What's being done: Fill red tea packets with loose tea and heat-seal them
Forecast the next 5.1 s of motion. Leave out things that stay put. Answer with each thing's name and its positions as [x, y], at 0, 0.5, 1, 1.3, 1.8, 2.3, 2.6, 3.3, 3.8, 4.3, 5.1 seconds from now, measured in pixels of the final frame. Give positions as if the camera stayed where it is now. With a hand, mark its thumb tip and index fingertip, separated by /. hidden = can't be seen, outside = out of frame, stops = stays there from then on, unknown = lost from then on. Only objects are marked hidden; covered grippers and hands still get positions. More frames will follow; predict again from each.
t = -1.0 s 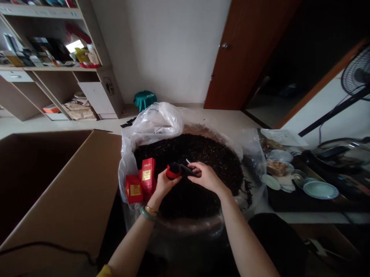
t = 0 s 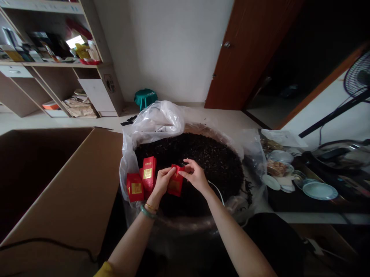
red tea packet: [176, 181] [176, 180] [181, 187] [180, 187] [176, 189] [176, 184] [176, 183] [176, 187] [176, 187] [175, 183] [181, 188]
black handheld heat sealer: [192, 165] [192, 165] [192, 165] [192, 165] [192, 165] [192, 165] [194, 169] [186, 172] [185, 172] [189, 166] [192, 171]
left hand: [176, 169]/[178, 172] [179, 171]/[178, 170] [179, 173]/[180, 173] [182, 174]/[181, 174] [182, 174]/[182, 173] [184, 177]/[182, 177] [183, 176]/[182, 175] [185, 179]/[183, 178] [185, 179]/[183, 179] [182, 174]/[181, 174] [173, 165]/[178, 177]
right hand: [179, 171]/[181, 165] [181, 170]/[183, 168] [182, 170]/[184, 170] [180, 173]/[181, 173] [182, 175]/[182, 175] [188, 167]/[188, 163] [191, 171]/[192, 164] [185, 178]/[182, 171] [186, 178]/[182, 171] [189, 173]/[187, 165] [181, 170]/[181, 172]

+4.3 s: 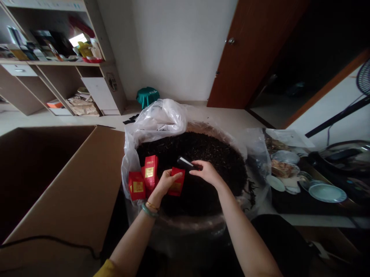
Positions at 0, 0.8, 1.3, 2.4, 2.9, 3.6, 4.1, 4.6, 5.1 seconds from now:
red tea packet: [177, 182] [182, 188] [192, 153] [148, 152] stops
red tea packet: [150, 172] [150, 172] [150, 172] [150, 172] [149, 177] [176, 167] [180, 169] [180, 169] [183, 168]
black handheld heat sealer: [191, 165] [196, 171] stops
left hand: [184, 173]/[182, 173] [174, 164]/[180, 176] [170, 163]/[178, 165] unknown
right hand: [190, 172]/[189, 164] [183, 169]/[183, 171] [206, 154]/[207, 157] [149, 169]/[143, 158] [147, 174]/[146, 167] [187, 165]/[187, 168] [187, 170]/[186, 169] [183, 173]/[180, 167] [193, 167]/[183, 168]

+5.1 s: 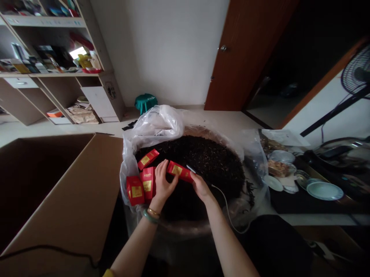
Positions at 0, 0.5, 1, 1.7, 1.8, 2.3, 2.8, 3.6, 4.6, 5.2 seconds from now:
red tea packet: [180, 172] [184, 180] [178, 174] [176, 172] [176, 173] [174, 174] [174, 176] [175, 177] [174, 176] [172, 174]
left hand: [177, 175]/[170, 161] [181, 185]/[184, 172] [177, 180]/[177, 169] [177, 178]/[174, 168] [177, 178]/[174, 168] [177, 179]/[173, 167] [178, 179]/[173, 168] [179, 180]/[177, 172] [177, 179]/[172, 165] [174, 180]/[173, 166]
right hand: [190, 171]/[181, 172] [186, 173]/[178, 179] [197, 170]/[189, 173] [192, 198]/[183, 191] [193, 193]/[186, 188] [183, 173]/[175, 162] [181, 171]/[175, 166] [183, 171]/[178, 173] [181, 173]/[175, 171] [172, 181]/[170, 176]

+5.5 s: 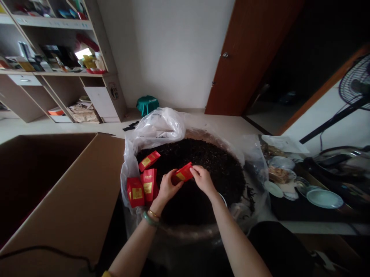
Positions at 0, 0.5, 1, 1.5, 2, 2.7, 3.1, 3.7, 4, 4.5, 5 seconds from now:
red tea packet: [183, 174] [184, 179] [180, 181] [180, 180] [181, 191] [178, 187] [178, 189] [178, 193] [179, 188] stops
left hand: [181, 182]/[177, 170] [186, 188]/[183, 184] [183, 187]/[183, 181] [187, 186]/[184, 182] [183, 180]/[182, 180] [184, 183]/[183, 180] [185, 185]/[184, 182] [187, 189]/[185, 186] stops
right hand: [190, 168]/[187, 170] [189, 178]/[187, 176] [183, 187]/[181, 183] [185, 180]/[183, 181] [185, 179]/[184, 180] [194, 182]/[193, 171] [193, 178]/[193, 167] [187, 184]/[186, 177] [188, 181]/[187, 174] stops

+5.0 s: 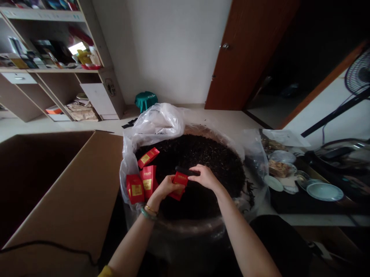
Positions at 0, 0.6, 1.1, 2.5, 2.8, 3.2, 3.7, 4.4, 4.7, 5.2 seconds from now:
red tea packet: [179, 185] [176, 190] [176, 184] [172, 163] stops
red tea packet: [148, 182] [148, 182] [148, 182] [148, 182] [153, 178] [180, 181] [182, 179] [186, 178] [185, 180] [188, 182]
left hand: [187, 186]/[185, 181] [183, 178]/[181, 177] [176, 170]/[177, 173] [179, 178]/[180, 176] [176, 173]/[177, 173] [181, 174]/[184, 176] [183, 177]/[185, 179] [176, 169]/[179, 172] [177, 169]/[181, 173] [182, 178]/[180, 165]
right hand: [188, 178]/[187, 171] [185, 180]/[183, 173] [191, 169]/[191, 164] [151, 174]/[150, 171] [164, 164]/[164, 165] [190, 173]/[189, 173] [189, 178]/[187, 185] [190, 179]/[187, 177] [186, 184]/[181, 181] [193, 178]/[183, 177]

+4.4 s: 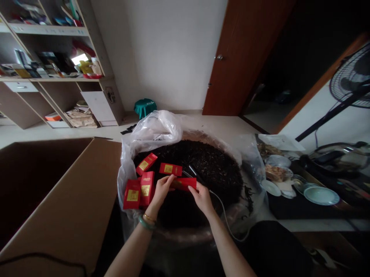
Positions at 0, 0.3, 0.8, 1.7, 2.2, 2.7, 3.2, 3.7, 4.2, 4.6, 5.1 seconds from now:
red tea packet: [183, 184] [183, 186] [185, 188] [181, 181] [173, 176] [177, 179] [175, 180] stops
left hand: [174, 175]/[177, 178] [175, 175]/[179, 180] [180, 184]/[177, 172] [176, 187]/[178, 175] [173, 181]/[171, 171] [175, 185]/[175, 173] [176, 186]/[174, 173] [177, 188]/[175, 175] stops
right hand: [188, 185]/[185, 183] [184, 190]/[179, 187] [191, 184]/[181, 184] [198, 180]/[190, 181] [182, 210]/[176, 190] [192, 181]/[190, 178] [183, 176]/[180, 165] [182, 176]/[174, 170] [185, 196]/[178, 186] [189, 183]/[185, 180] [179, 179]/[177, 179]

